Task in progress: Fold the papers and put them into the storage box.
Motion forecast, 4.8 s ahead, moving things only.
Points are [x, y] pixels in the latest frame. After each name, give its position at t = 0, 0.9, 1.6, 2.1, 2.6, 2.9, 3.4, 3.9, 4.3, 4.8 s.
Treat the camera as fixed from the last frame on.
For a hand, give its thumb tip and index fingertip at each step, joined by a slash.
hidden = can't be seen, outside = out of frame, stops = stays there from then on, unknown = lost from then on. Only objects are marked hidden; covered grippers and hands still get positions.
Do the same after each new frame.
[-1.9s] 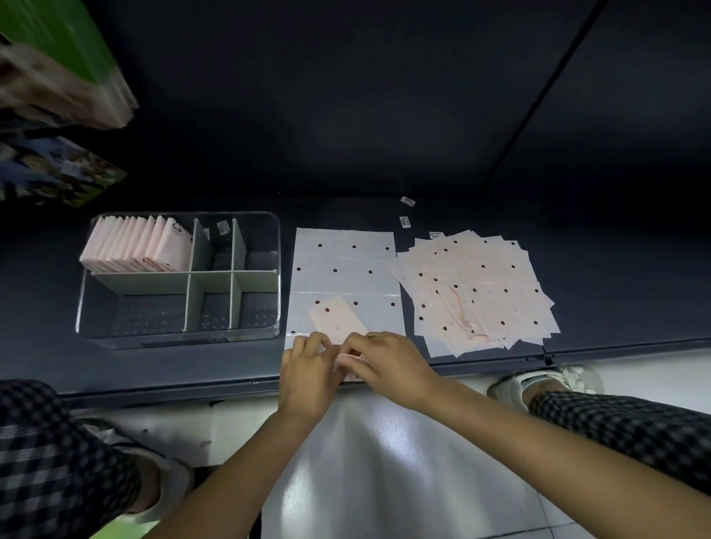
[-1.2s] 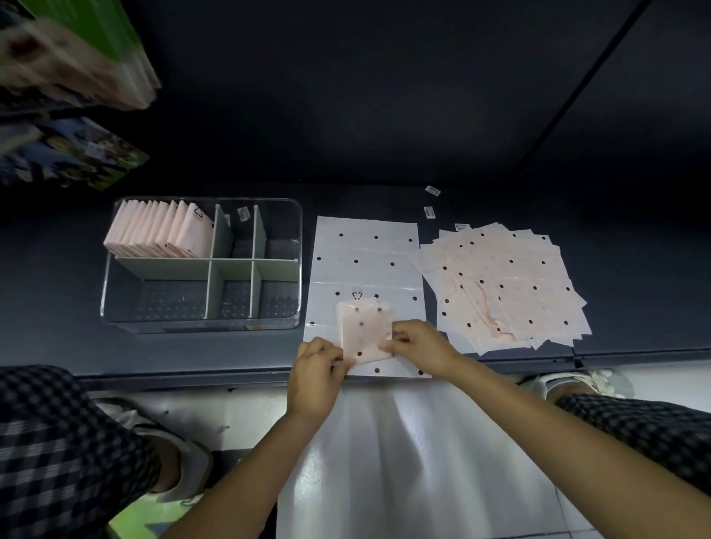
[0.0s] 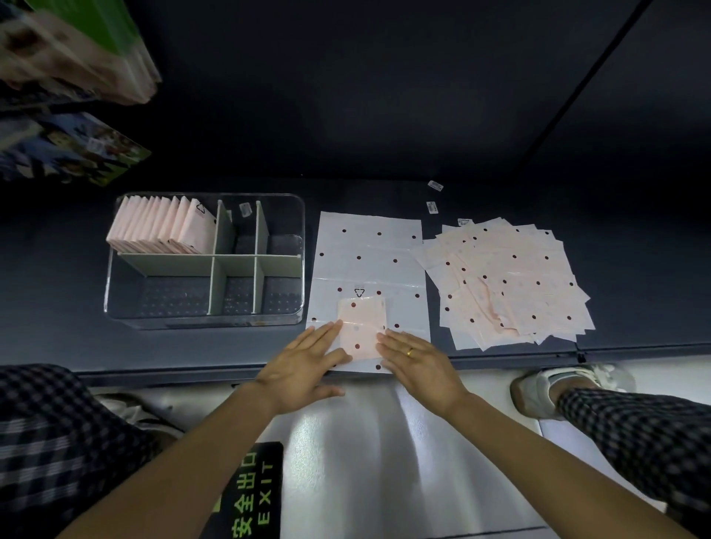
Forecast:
pink dotted paper: [362, 328] [367, 321] [228, 231] [219, 208] [197, 215] [204, 224] stops
pink dotted paper: [369, 283] [369, 283] [369, 283] [369, 283] [369, 283] [369, 283] [369, 283] [368, 295] [386, 312] [381, 298]
left hand: [348, 386]/[352, 354] [358, 361]/[354, 318] [195, 231]/[198, 224] [172, 227]/[182, 220] [178, 231]/[192, 230] [174, 231]/[187, 218] [262, 265]/[268, 254] [319, 381]/[340, 348] [340, 330]/[371, 312] [356, 370]/[370, 334]
right hand: [385, 367]/[380, 349] [398, 345]/[399, 334] [227, 220]/[229, 212] [224, 202]/[225, 197] [179, 199]/[195, 230] [195, 203]/[207, 231] [329, 299]/[335, 299] [416, 364]/[415, 362] [439, 315]/[448, 316] [422, 259]/[423, 244]

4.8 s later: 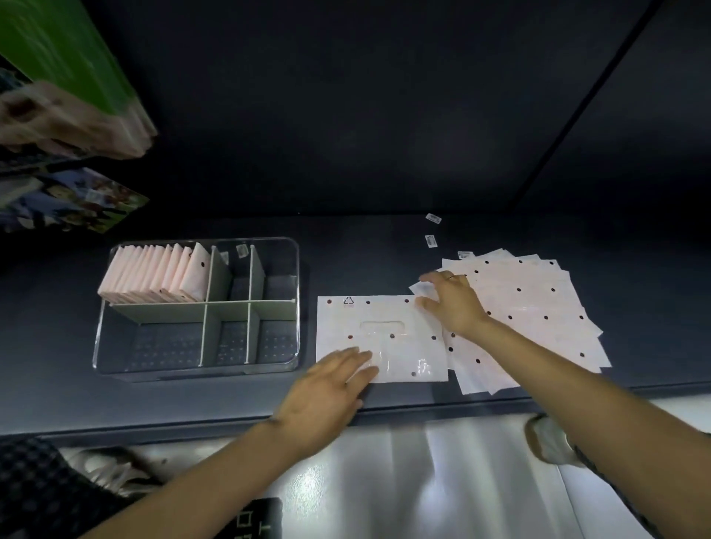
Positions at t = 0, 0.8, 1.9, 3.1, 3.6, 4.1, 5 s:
pink dotted paper: [381, 338] [376, 339] [375, 370] [374, 372] [376, 379] [374, 370] [373, 373]
left hand: [354, 422]/[369, 382] [339, 422]/[328, 374] [372, 408]/[382, 367] [379, 420]/[372, 389] [367, 411]/[368, 413] [353, 400]/[349, 387] [377, 456]/[390, 399]
right hand: [421, 297]/[423, 281] [432, 400]/[428, 375] [408, 342]/[405, 345] [398, 432]/[411, 430] [420, 472]/[393, 392] [384, 361]/[399, 378] [400, 382]/[415, 367]

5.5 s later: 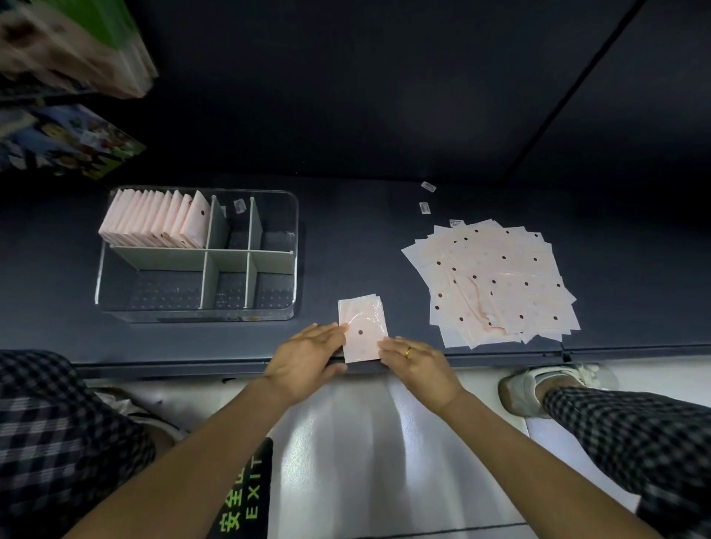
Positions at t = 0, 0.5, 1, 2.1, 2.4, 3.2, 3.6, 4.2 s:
pink dotted paper: [363, 328] [361, 320] [362, 314] [221, 204] [215, 208] [205, 216] [201, 219] [201, 219]
left hand: [350, 358]/[350, 327] [346, 371]/[342, 360] [360, 336]/[345, 317] [176, 218]/[177, 229] [173, 217]/[186, 220] [218, 198]/[229, 191] [346, 314]/[351, 306] [363, 340]/[373, 311]
right hand: [391, 374]/[382, 359] [368, 348]/[379, 345] [388, 329]/[380, 323] [243, 199]/[236, 206] [232, 192]/[222, 205] [315, 256]/[327, 273] [497, 310]/[515, 297] [504, 296]/[498, 303]

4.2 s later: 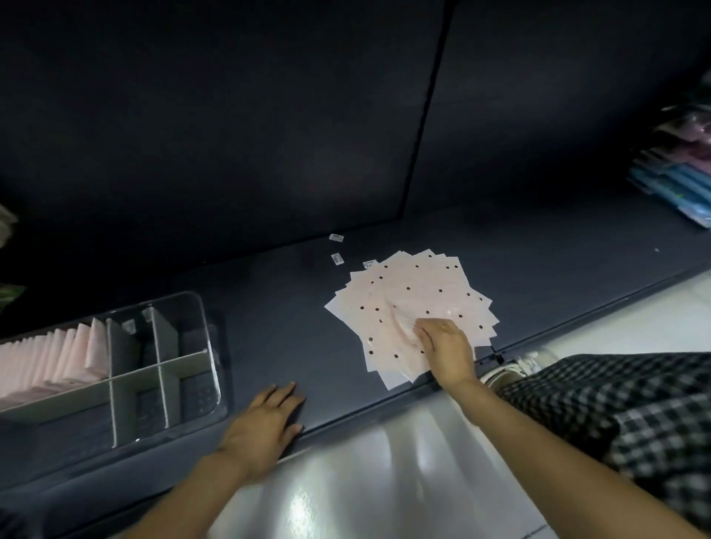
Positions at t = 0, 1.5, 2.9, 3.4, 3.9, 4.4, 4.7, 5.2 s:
pink dotted paper: [420, 320] [302, 377] [300, 382] [303, 375] [303, 373] [302, 373] [301, 375] [295, 378]
left hand: [303, 416]/[308, 381] [304, 441]/[290, 393] [299, 454]/[299, 414] [291, 406]/[265, 368] [315, 422]/[295, 370] [317, 427]/[306, 379] [318, 428]/[307, 377] [308, 421]/[298, 391]
right hand: [422, 325]/[421, 331] [331, 360]/[351, 362] [358, 396]/[335, 386] [332, 362]/[336, 363] [329, 347]/[334, 350] [302, 396]/[289, 379] [349, 383]/[340, 371] [342, 392]/[340, 390]

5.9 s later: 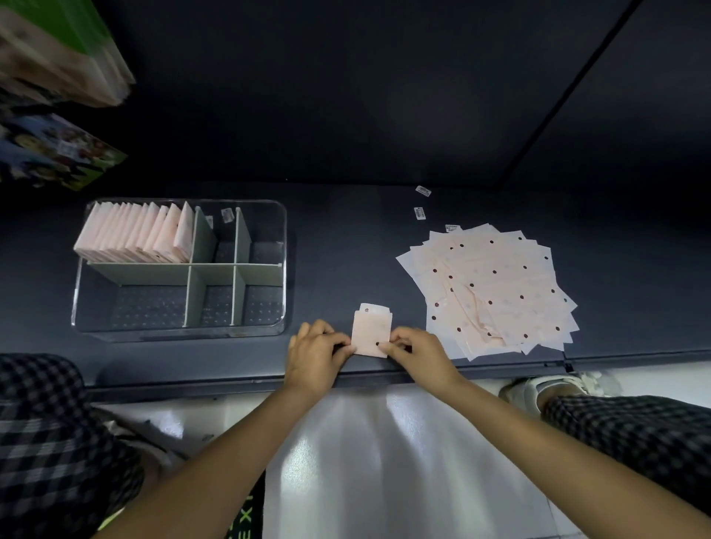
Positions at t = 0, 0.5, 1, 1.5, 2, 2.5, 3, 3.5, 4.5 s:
pink dotted paper: [371, 331] [374, 328] [375, 337] [373, 329] [375, 328] [279, 302] [206, 291] [187, 296] [203, 302]
left hand: [354, 341]/[350, 340] [378, 387]/[377, 334] [385, 404]/[393, 351] [377, 380]/[371, 340] [365, 351]/[368, 332] [266, 297]/[264, 297] [184, 321]/[181, 309] [180, 323]/[196, 297] [329, 367]/[337, 349]
right hand: [379, 346]/[387, 352] [379, 336]/[387, 335] [364, 318]/[355, 307] [376, 359]/[380, 349] [384, 352]/[386, 346] [306, 310]/[301, 320] [224, 290]/[229, 301] [203, 311]/[200, 328] [511, 333]/[511, 327]

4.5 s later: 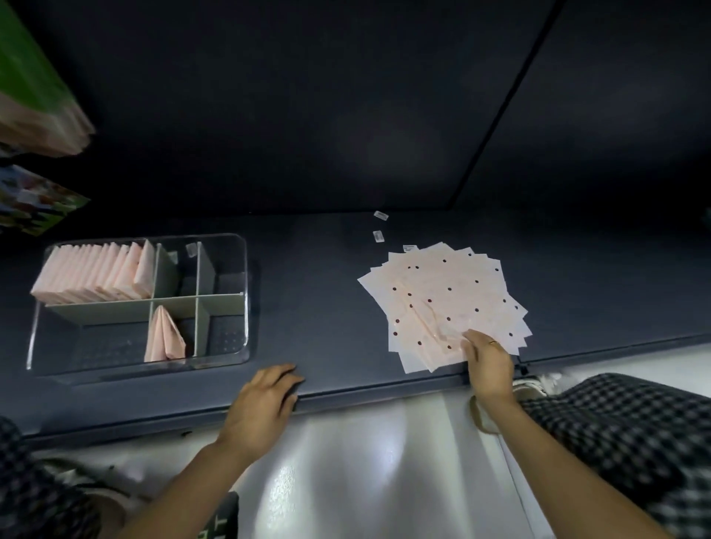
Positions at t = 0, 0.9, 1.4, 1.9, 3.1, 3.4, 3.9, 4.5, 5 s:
pink dotted paper: [450, 311] [340, 360] [334, 361] [329, 363] [329, 344] stops
left hand: [295, 390]/[302, 371] [312, 368]/[314, 386] [297, 370]/[292, 345] [329, 429]/[332, 380] [290, 358]/[283, 330] [337, 390]/[326, 343] [338, 405]/[325, 351] [337, 405]/[330, 351] [336, 387]/[326, 354]
right hand: [469, 342]/[469, 337] [353, 355]/[346, 358] [362, 348]/[374, 365] [367, 350]/[379, 342] [365, 326]/[376, 336] [362, 323]/[371, 333] [346, 330]/[341, 321] [362, 357]/[359, 336] [368, 376]/[366, 365]

